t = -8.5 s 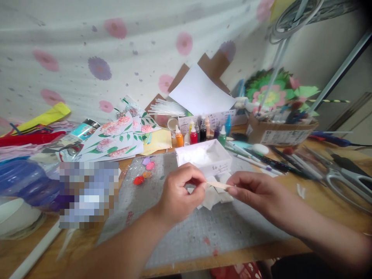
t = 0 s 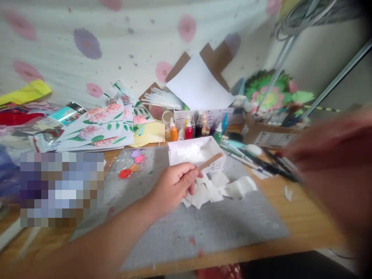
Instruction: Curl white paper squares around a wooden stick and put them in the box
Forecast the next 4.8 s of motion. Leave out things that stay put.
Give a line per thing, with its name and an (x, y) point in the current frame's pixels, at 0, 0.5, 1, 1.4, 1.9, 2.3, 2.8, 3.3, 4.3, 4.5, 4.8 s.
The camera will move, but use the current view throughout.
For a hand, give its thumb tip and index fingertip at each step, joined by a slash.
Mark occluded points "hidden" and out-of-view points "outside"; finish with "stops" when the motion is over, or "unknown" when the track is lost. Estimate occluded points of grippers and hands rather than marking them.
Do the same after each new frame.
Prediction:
flat wooden stick: (207, 164) (207, 165) (207, 165) (211, 196) (206, 193) (204, 191) (177, 209) (223, 182) (183, 202) (205, 192) (254, 164)
loose pile of white paper squares: (218, 188) (218, 188) (218, 188) (218, 188) (218, 188) (207, 197) (232, 186) (239, 170) (261, 183) stops
small stack of white paper squares: hidden hidden hidden hidden (199, 196) (187, 190) (179, 160) (179, 162) (179, 175) (189, 191) (221, 181)
left hand: (196, 171)/(201, 179) (199, 172)/(202, 184) (199, 173)/(202, 184) (212, 193)/(207, 208) (196, 208)/(203, 191) (190, 189)/(187, 191) (177, 161)/(185, 157) (180, 164)/(186, 161) (189, 173)/(192, 172) (199, 191)/(200, 193) (222, 193)/(224, 176)

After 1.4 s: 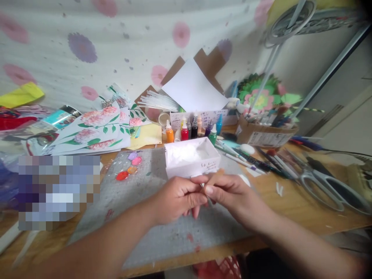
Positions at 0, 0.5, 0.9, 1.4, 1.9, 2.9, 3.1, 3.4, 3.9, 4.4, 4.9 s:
flat wooden stick: (207, 194) (203, 192) (201, 190) (176, 208) (220, 181) (181, 201) (202, 191) (247, 162) (212, 183) (261, 176) (224, 191)
shallow white box: (191, 157) (191, 157) (191, 157) (192, 156) (191, 158) (189, 159) (189, 158) (189, 160) (191, 159) (187, 167) (187, 167)
loose pile of white paper squares: (204, 188) (204, 188) (204, 195) (227, 183) (233, 168) (252, 179) stops
small stack of white paper squares: hidden (197, 195) (185, 189) (177, 161) (177, 163) (176, 175) (186, 190) (217, 180) hidden hidden hidden
small stack of white paper squares: hidden hidden hidden hidden hidden hidden hidden hidden hidden (243, 192) (209, 200)
left hand: (208, 191)/(203, 205) (194, 207)/(200, 190) (187, 189)/(184, 190) (174, 162)/(182, 158) (178, 164)/(183, 161) (186, 173)/(189, 172) (196, 190)/(197, 191) (218, 191)/(220, 175) (187, 170)/(188, 169) (226, 207)/(218, 185) (210, 200)/(205, 196)
right hand: (208, 188)/(208, 197) (227, 169)/(225, 181) (201, 212)/(194, 184) (180, 198)/(181, 197) (224, 184)/(221, 183) (186, 197)/(181, 193) (209, 185)/(205, 189) (246, 165)/(247, 171) (222, 182)/(220, 186) (245, 193)/(241, 189) (219, 214)/(209, 189)

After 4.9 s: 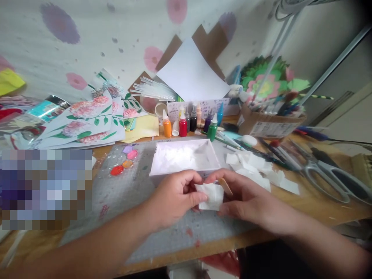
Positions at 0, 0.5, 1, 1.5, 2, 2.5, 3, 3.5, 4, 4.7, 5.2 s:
flat wooden stick: (226, 187) (236, 175) (255, 179) (251, 177) (250, 176) (247, 178) (245, 168) (247, 176) (234, 180) (251, 167) (238, 176)
small stack of white paper squares: (209, 196) (205, 190) (204, 189) (205, 191) (206, 187) (205, 186) (213, 210) (217, 213) (208, 195) (229, 178) (214, 192)
left hand: (210, 196)/(204, 192) (202, 185)/(199, 189) (207, 190)/(197, 187) (208, 192)/(197, 187) (207, 189)/(200, 183) (203, 190)/(199, 195) (206, 204)/(209, 201) (215, 206)/(214, 207) (209, 189)/(204, 186) (216, 256)/(208, 249) (217, 212)/(215, 188)
right hand: (220, 211)/(209, 185) (225, 186)/(220, 179) (245, 177)/(231, 188) (237, 185)/(234, 186) (235, 183)/(231, 184) (230, 183)/(226, 184) (230, 174)/(228, 179) (231, 184)/(230, 190) (220, 186)/(219, 191) (235, 170)/(239, 175) (229, 175)/(228, 180)

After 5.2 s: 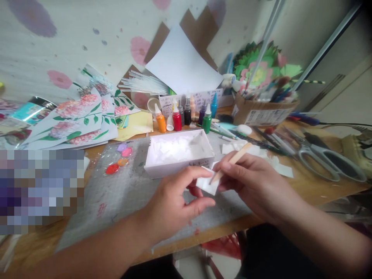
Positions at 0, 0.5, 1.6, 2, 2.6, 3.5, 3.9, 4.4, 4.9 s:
flat wooden stick: (231, 163) (248, 163) (240, 168) (238, 168) (236, 171) (232, 169) (233, 169) (236, 168) (244, 163)
small stack of white paper squares: (208, 181) (198, 176) (196, 176) (197, 179) (193, 177) (195, 181) (195, 182) (195, 178) (198, 173)
left hand: (212, 201)/(210, 177) (203, 182)/(200, 174) (202, 180)/(202, 170) (200, 178)/(199, 173) (201, 179)/(196, 174) (199, 181)/(194, 182) (200, 182)/(194, 184) (197, 177)/(188, 173) (197, 175)/(186, 175)
right hand: (221, 162)/(222, 168) (234, 172)/(235, 176) (223, 177)/(221, 181) (221, 177)/(218, 181) (218, 178)/(215, 182) (216, 176)/(212, 182) (215, 177)/(212, 180) (216, 175)/(211, 180) (219, 165)/(212, 167)

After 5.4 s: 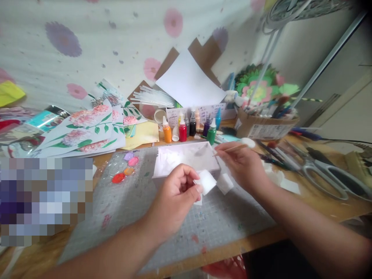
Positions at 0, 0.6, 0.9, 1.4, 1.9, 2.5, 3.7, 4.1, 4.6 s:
flat wooden stick: (234, 149) (241, 174) (239, 178) (238, 164) (243, 165) (239, 178) (234, 150) (228, 169) (243, 158)
right hand: (221, 150)/(218, 154) (224, 182)/(221, 186) (223, 185)/(220, 188) (225, 166)/(225, 172) (225, 167)/(222, 174) (219, 185)/(214, 188) (219, 152)/(216, 157) (213, 175)/(210, 178) (224, 161)/(222, 165)

